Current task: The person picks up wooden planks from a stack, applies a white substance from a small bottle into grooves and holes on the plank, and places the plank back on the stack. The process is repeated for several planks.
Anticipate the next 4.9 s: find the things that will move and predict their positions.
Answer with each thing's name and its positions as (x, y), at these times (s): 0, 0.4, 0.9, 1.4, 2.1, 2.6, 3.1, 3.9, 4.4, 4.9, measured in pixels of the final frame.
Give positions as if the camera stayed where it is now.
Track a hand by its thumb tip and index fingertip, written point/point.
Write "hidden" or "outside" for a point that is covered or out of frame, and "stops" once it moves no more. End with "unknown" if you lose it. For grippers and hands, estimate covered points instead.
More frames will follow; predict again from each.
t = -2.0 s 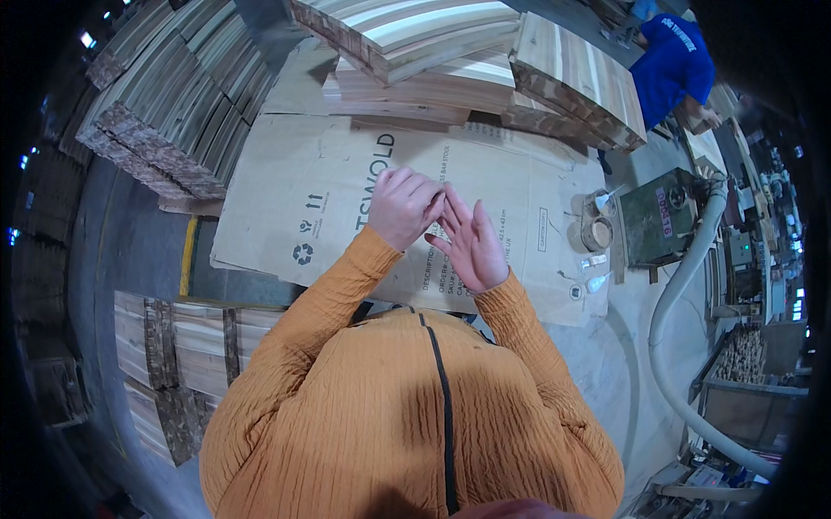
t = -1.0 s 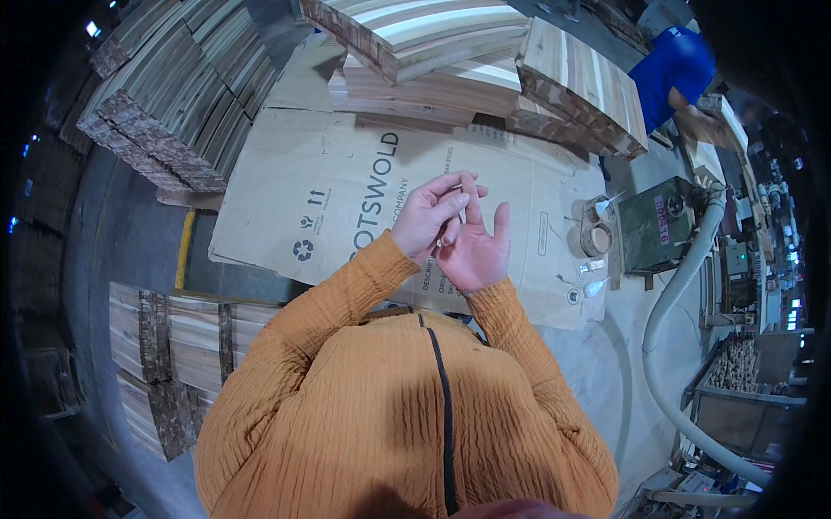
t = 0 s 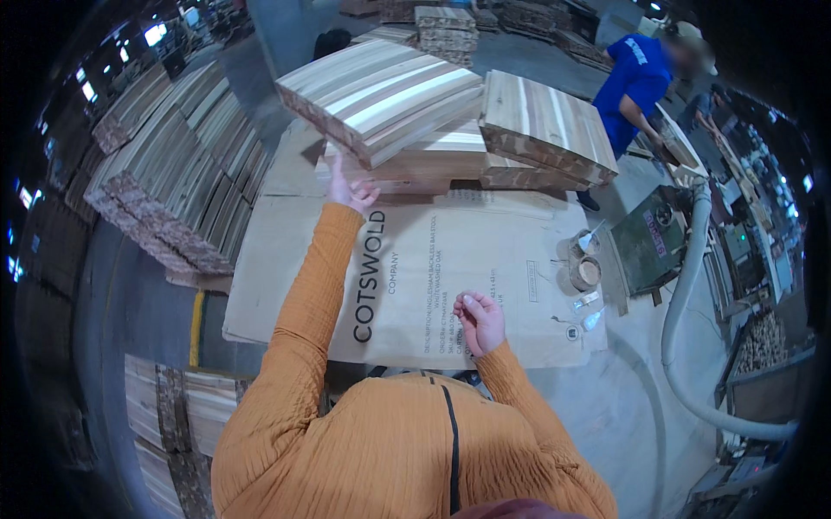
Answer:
thick striped wooden plank block: (379, 99) (400, 100) (391, 135) (420, 143) (416, 160) (426, 351) (406, 393) (564, 501) (509, 493) (661, 381)
left hand: (339, 152)/(341, 171) (371, 120)/(341, 140) (428, 230)/(402, 219) (319, 229)/(328, 226) (249, 196)/(281, 188) (269, 445)/(271, 410) (331, 484)/(326, 456) (401, 397)/(344, 341) (195, 188)/(228, 158) (282, 305)/(247, 232)
right hand: (468, 298)/(465, 297) (474, 311)/(471, 307) (493, 258)/(493, 253) (487, 196)/(470, 192) (506, 218)/(485, 208) (494, 324)/(464, 319) (483, 271)/(469, 254) (515, 378)/(561, 289) (520, 387)/(554, 316) (596, 206)/(585, 196)

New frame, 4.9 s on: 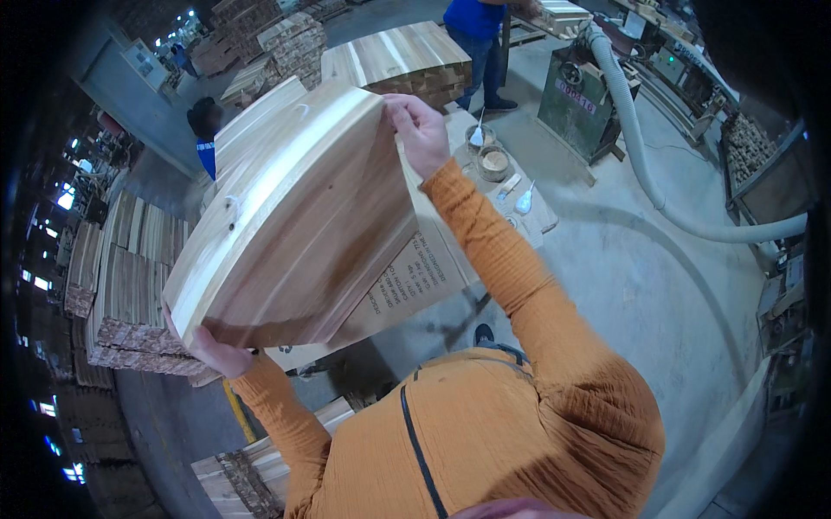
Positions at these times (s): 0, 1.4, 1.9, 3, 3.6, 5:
thick striped wooden plank block: (296, 221) (361, 223) (360, 231) (358, 228) stops
small white glue bottle with nozzle: (525, 202) (525, 202) (525, 202) (525, 202) (525, 202) (427, 44)
left hand: (191, 330)/(166, 300) (351, 380)/(252, 373) (358, 373)/(259, 372) (347, 372)/(255, 364) (322, 378)/(239, 367) (341, 370)/(253, 363)
right hand: (392, 105)/(384, 105) (438, 64)/(434, 66) (383, 91)/(378, 88) (450, 89)/(430, 79) (524, 196)/(541, 206) (423, 34)/(423, 41)

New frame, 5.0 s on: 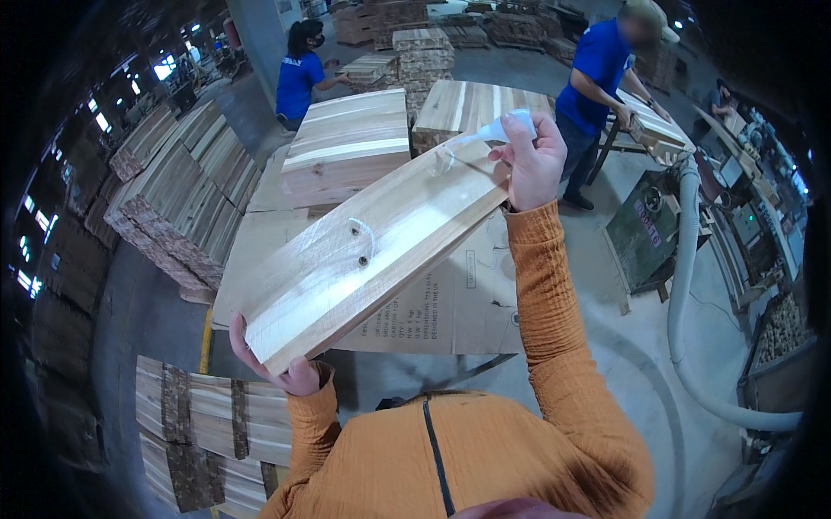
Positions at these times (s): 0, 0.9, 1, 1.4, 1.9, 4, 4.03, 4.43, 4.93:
thick striped wooden plank block: (374, 253) (372, 253) (371, 254) (373, 255) (372, 253) (364, 244) (366, 242) (364, 232) (362, 234)
small white glue bottle with nozzle: (504, 128) (500, 130) (500, 130) (502, 132) (500, 130) (538, 316) stops
left hand: (295, 360)/(234, 312) (291, 363)/(231, 312) (293, 363)/(232, 314) (295, 365)/(232, 313) (293, 360)/(233, 312) (267, 351)/(220, 300) (267, 350)/(220, 299) (265, 341)/(217, 292) (269, 346)/(221, 298)
right hand: (511, 114)/(510, 120) (501, 116)/(501, 122) (501, 116)/(501, 122) (505, 117)/(506, 126) (507, 115)/(507, 123) (534, 239)/(546, 229) (534, 239)/(547, 230) (535, 235)/(548, 230) (531, 240)/(541, 228)

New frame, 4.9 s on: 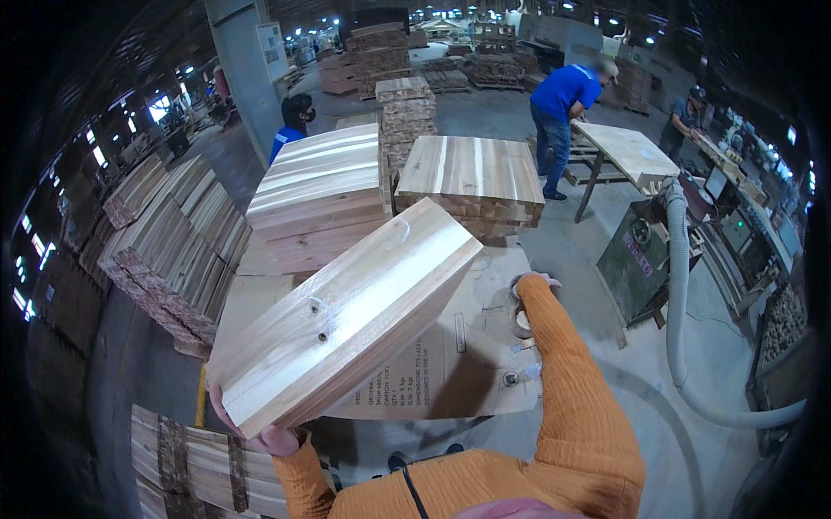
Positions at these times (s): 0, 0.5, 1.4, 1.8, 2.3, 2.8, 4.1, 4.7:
thick striped wooden plank block: (344, 322) (342, 323) (305, 341) (304, 344) (307, 347) (306, 343) (311, 347) (315, 342)
left hand: (261, 432)/(212, 382) (262, 417)/(216, 374) (276, 394)/(221, 358) (275, 397)/(220, 359) (275, 397)/(220, 359) (272, 392)/(217, 355) (268, 403)/(219, 359) (265, 395)/(213, 358)
right hand: (519, 296)/(529, 283) (519, 287)/(524, 274) (317, 277)/(321, 273) (319, 289)/(321, 283) (328, 305)/(324, 302) (336, 318)/(315, 297) (334, 330)/(314, 277) (328, 339)/(314, 285)

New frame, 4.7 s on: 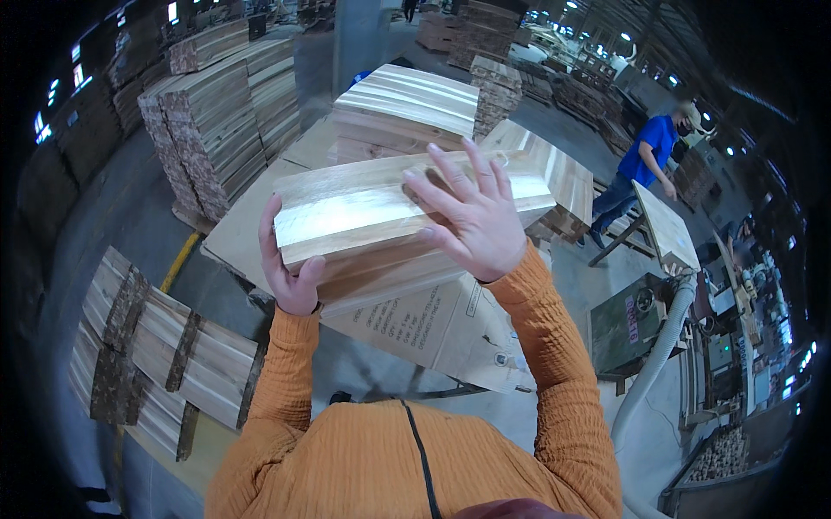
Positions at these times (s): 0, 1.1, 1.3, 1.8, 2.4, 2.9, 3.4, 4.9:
thick striped wooden plank block: (400, 227) (421, 226) (416, 217) (408, 219) (397, 221) (400, 220) (400, 222) (405, 227)
small white glue bottle with nozzle: (522, 363) (518, 365) (519, 364) (552, 169) (485, 151) (481, 154) (480, 155) (482, 170)
left hand: (320, 257)/(274, 199) (301, 235)/(268, 181) (295, 234)/(265, 182) (312, 244)/(272, 192) (320, 252)/(273, 195) stops
right hand: (418, 229)/(424, 177) (522, 365)/(533, 356) (517, 361)/(526, 355) (549, 184)/(549, 174) (497, 141)/(497, 142) (488, 145)/(490, 149) (487, 146)/(489, 150) (490, 159)/(491, 160)

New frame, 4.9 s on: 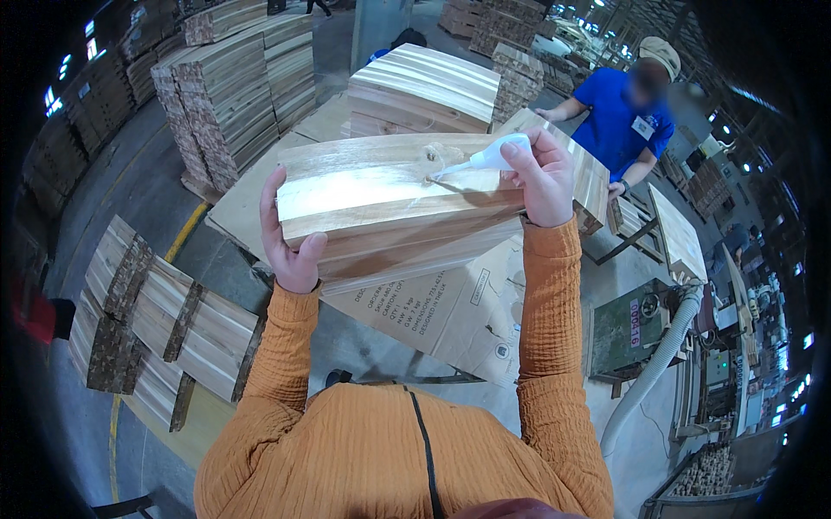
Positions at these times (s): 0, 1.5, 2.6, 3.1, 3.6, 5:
small white glue bottle with nozzle: (497, 154) (499, 157) (500, 157) (500, 159) (511, 138) (468, 148)
right hand: (507, 144)/(508, 145) (508, 147)/(508, 149) (511, 146)/(510, 148) (509, 148)/(510, 151) (522, 128)/(522, 135) (466, 147)/(457, 144)

